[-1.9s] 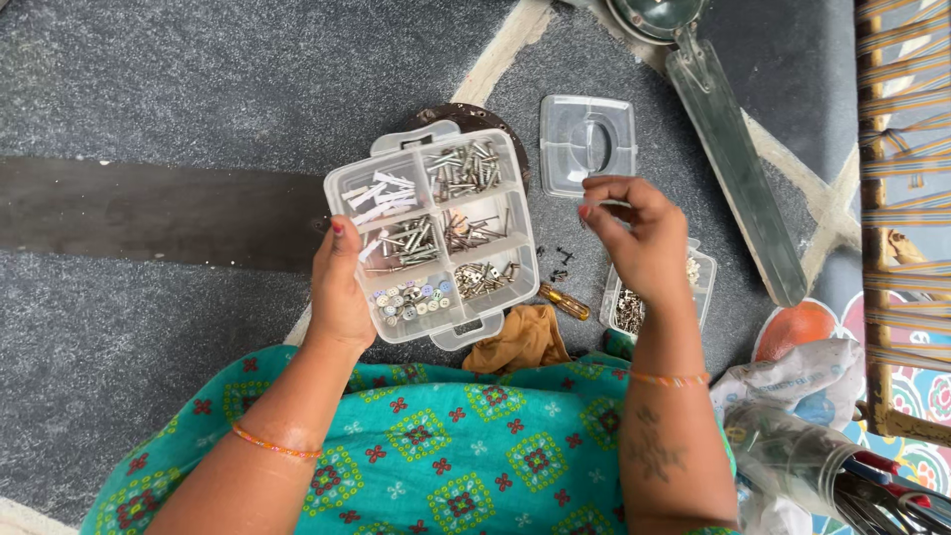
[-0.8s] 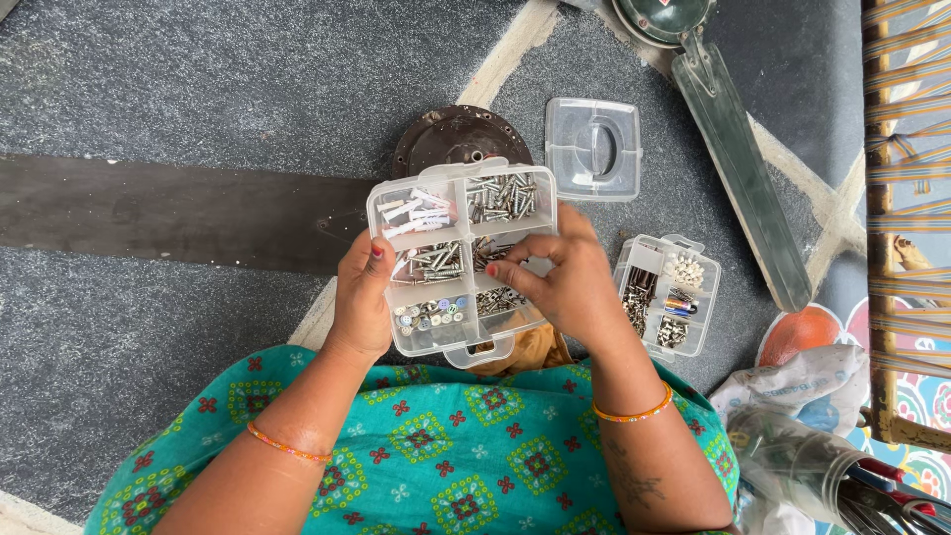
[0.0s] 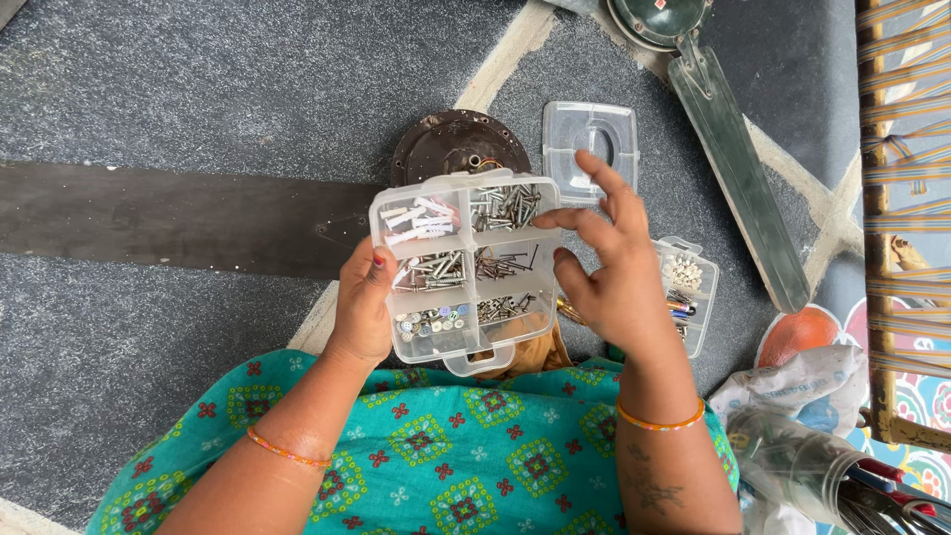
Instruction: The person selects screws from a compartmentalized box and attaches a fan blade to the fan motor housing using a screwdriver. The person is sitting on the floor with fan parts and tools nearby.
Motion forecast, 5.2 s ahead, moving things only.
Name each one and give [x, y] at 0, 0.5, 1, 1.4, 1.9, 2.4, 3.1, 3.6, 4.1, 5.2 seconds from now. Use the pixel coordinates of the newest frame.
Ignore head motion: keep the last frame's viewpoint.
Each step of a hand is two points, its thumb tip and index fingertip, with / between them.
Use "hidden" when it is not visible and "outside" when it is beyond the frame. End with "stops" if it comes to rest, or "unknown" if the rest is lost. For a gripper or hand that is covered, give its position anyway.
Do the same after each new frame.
clear compartment tray with screws, wall plugs and buttons: [467, 269] [473, 273] [474, 280] [475, 280] [476, 272] [488, 291] [487, 291] [484, 285] stops
left hand: [379, 254]/[416, 228] [389, 257]/[425, 232] [388, 263]/[424, 233] [393, 263]/[426, 236] [408, 253]/[437, 231] [432, 273]/[451, 249] [432, 271]/[448, 248] [414, 261]/[442, 241] stops
right hand: [563, 261]/[546, 228] [557, 267]/[526, 224] [564, 269]/[539, 224] [532, 264]/[531, 227] [517, 245]/[512, 227] [514, 258]/[515, 248] [522, 254]/[524, 250] [514, 287]/[503, 261] [511, 334]/[471, 267] [489, 302]/[468, 273]

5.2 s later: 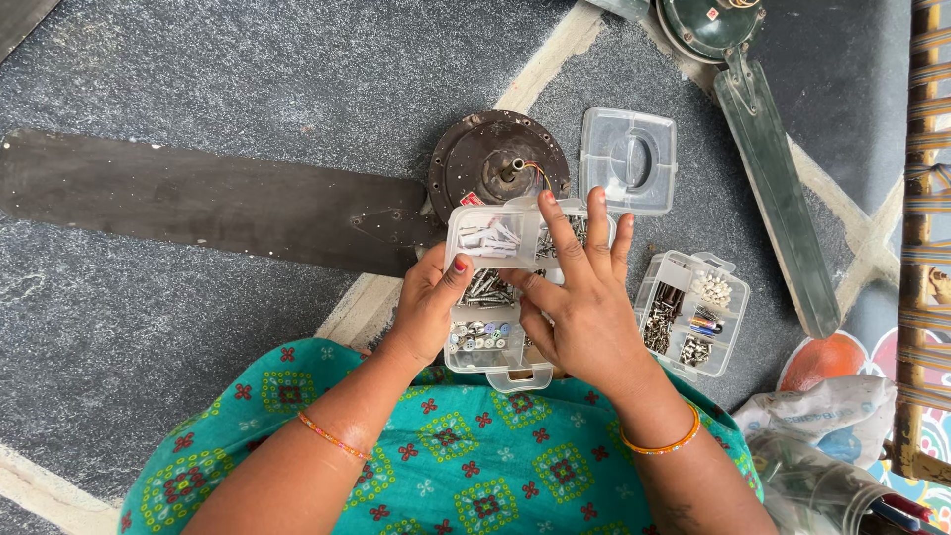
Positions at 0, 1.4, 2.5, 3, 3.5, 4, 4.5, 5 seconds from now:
clear compartment tray with screws, wall plugs and buttons: [523, 288] [528, 291] [528, 287] [447, 229] [455, 237] [550, 179] [445, 173] [353, 123]
left hand: [461, 258]/[487, 246] [466, 260]/[490, 245] [460, 258]/[487, 250] [368, 219]/[404, 202] [375, 226]/[421, 209] [448, 267]/[467, 228] [420, 229]/[423, 192] [338, 187]/[342, 156]
right hand: [528, 307]/[509, 277] [522, 293]/[509, 293] [565, 275]/[558, 262] [750, 248]/[761, 233] [532, 264]/[530, 246] [630, 221]/[613, 215] [605, 292]/[598, 285] [589, 299]/[596, 293]

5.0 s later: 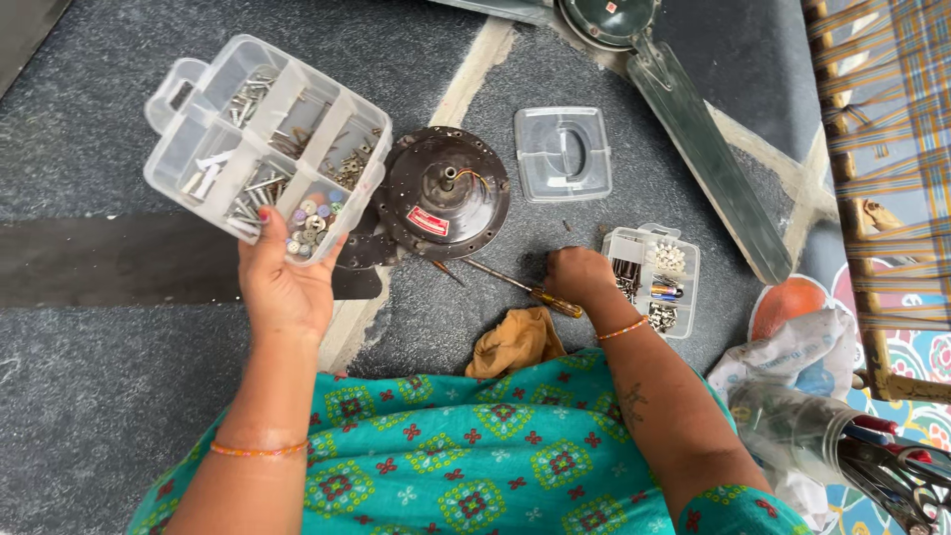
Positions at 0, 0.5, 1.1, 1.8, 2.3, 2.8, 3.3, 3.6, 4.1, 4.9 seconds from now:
clear compartment tray with screws, wall plugs and buttons: [269, 149] [275, 149] [287, 154] [300, 159] [326, 163] [362, 205] [447, 235] [457, 241] [480, 261] [491, 278]
left hand: [263, 211]/[267, 182] [269, 211]/[274, 183] [276, 216]/[281, 185] [289, 216]/[293, 189] [314, 224]/[309, 190] [334, 244]/[335, 208] [410, 285]/[403, 238] [420, 285]/[412, 236] [432, 301]/[428, 249] [443, 312]/[446, 260]
right hand: [550, 280]/[556, 273] [546, 277]/[557, 270] [577, 257]/[580, 250] [547, 282]/[545, 273] [674, 198]/[673, 188] [643, 233]/[650, 233] [598, 206]/[612, 177] [542, 252]/[544, 232] [583, 222]/[579, 208] [556, 244]/[539, 231]

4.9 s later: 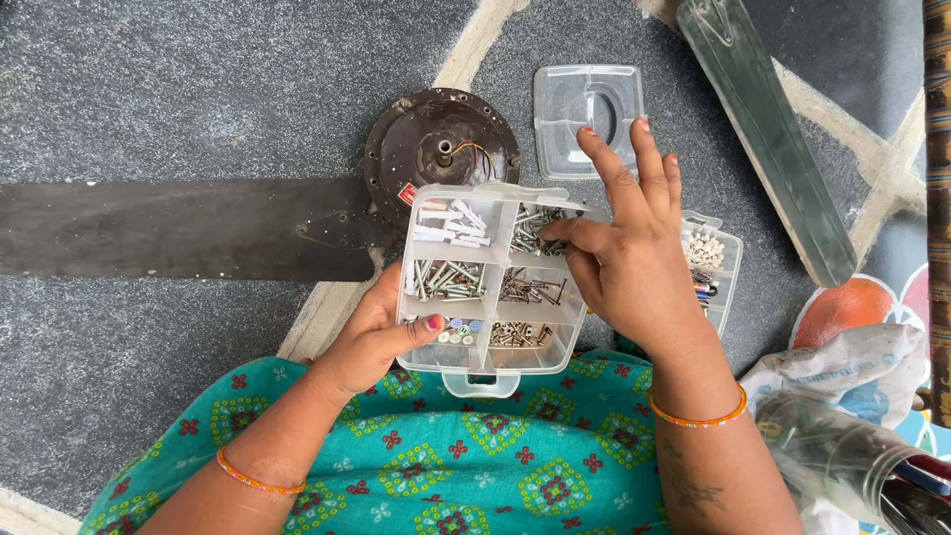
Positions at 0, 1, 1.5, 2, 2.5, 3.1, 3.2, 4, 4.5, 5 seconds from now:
clear compartment tray with screws, wall plugs and buttons: [495, 282] [483, 280] [427, 237] [366, 202] [373, 208] [405, 226] [413, 221] [764, 126] [802, 198] [796, 201]
small dark screw: hidden [556, 257] [577, 210] hidden hidden hidden hidden hidden hidden hidden
left hand: [440, 321]/[447, 260] [431, 316]/[437, 255] [389, 281]/[391, 236] [348, 255]/[351, 220] [358, 266]/[354, 218] [382, 274]/[376, 224] [379, 267]/[381, 228] [368, 243]/[395, 234] stops
right hand: [568, 249]/[548, 235] [560, 269]/[554, 249] [586, 230]/[583, 218] [559, 239]/[555, 226] [504, 237]/[485, 216] [499, 262]/[486, 243] [506, 256]/[492, 244] [750, 204]/[738, 202] [762, 237]/[752, 242] [765, 242]/[766, 244]

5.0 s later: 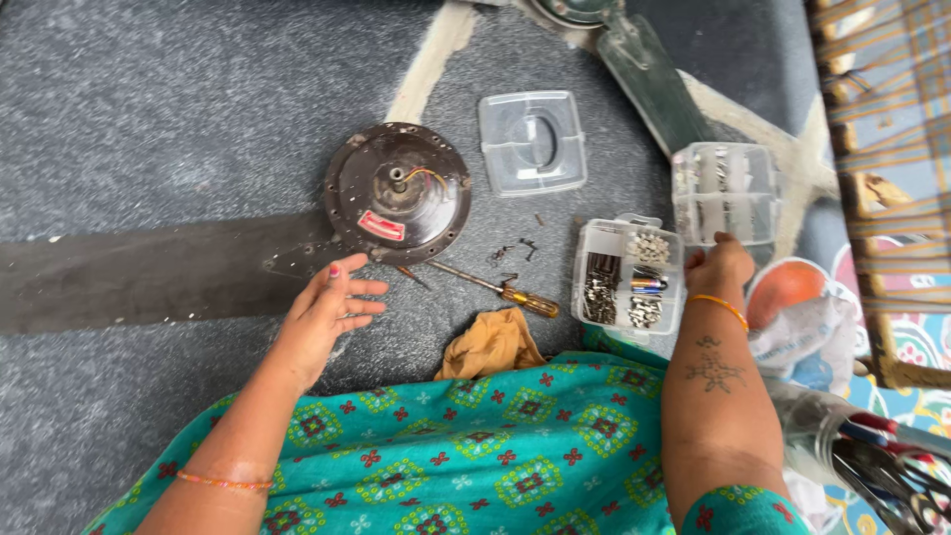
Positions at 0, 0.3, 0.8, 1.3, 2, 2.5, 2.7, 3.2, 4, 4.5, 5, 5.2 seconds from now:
clear compartment tray with screws, wall plugs and buttons: [724, 195] [769, 179] [769, 179] [769, 179] [769, 179] [769, 179] [797, 170] [777, 192] [727, 247] [720, 245] [727, 239] [729, 242]
clear compartment tray with batteries and nails: [629, 276] [629, 276] [613, 253] [739, 154] [801, 187] [795, 179] [787, 180] [739, 201] [721, 244] [713, 243] [727, 236] [728, 239]
left hand: [337, 264]/[364, 259] [334, 260]/[362, 257] [334, 259]/[362, 258] [332, 257]/[364, 257] [325, 249]/[356, 260] [329, 250]/[355, 262] [328, 256]/[356, 266] [487, 310]/[489, 291] [618, 266]/[614, 250] [611, 262]/[608, 244] [620, 251]/[611, 237] [619, 251]/[613, 238]
right hand: [718, 235]/[720, 236] [685, 248]/[687, 255] [652, 253]/[660, 251] [764, 213]/[752, 211] [835, 246]/[824, 241] [814, 227]/[809, 227] [812, 223]/[805, 218] [741, 259]/[775, 251] [697, 289]/[708, 275] [688, 296]/[692, 284] [707, 288]/[708, 286] [706, 289]/[706, 292]

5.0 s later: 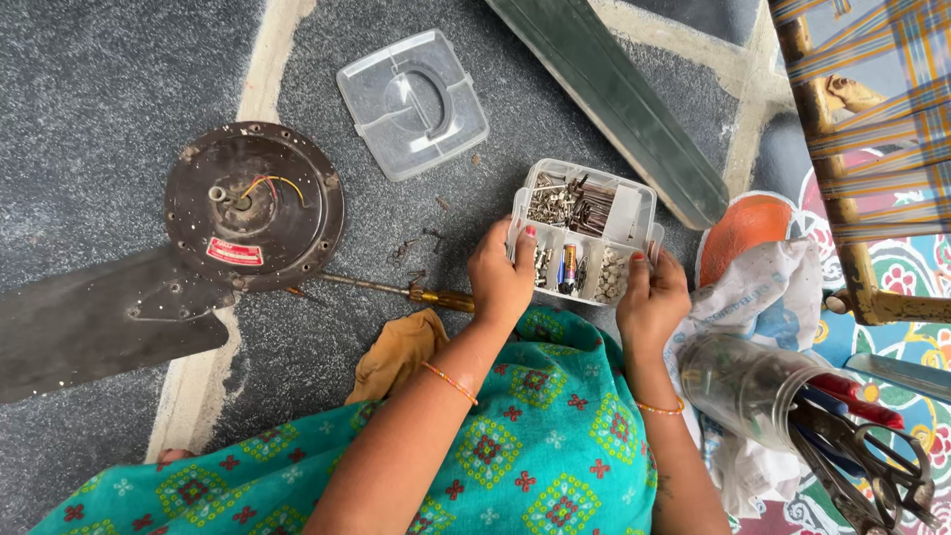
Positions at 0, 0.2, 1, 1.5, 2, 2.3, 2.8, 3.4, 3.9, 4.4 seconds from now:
clear compartment tray with screws, wall plugs and buttons: [582, 238] [588, 239] [575, 242] [565, 246] [569, 236] [563, 237] [561, 232] [602, 215] [604, 236] [610, 236]
clear plastic lid with handle: [412, 104] [412, 104] [412, 104] [412, 104] [412, 104] [412, 104] [412, 104] [404, 89] [594, 215] [583, 220]
left hand: [529, 234]/[519, 219] [530, 234]/[522, 220] [531, 245]/[527, 223] [533, 232]/[525, 228] [532, 235]/[505, 208] [535, 233]/[515, 215] [502, 195]/[492, 179] [430, 143]/[430, 116] [582, 294]/[595, 259] [537, 211]/[513, 189]

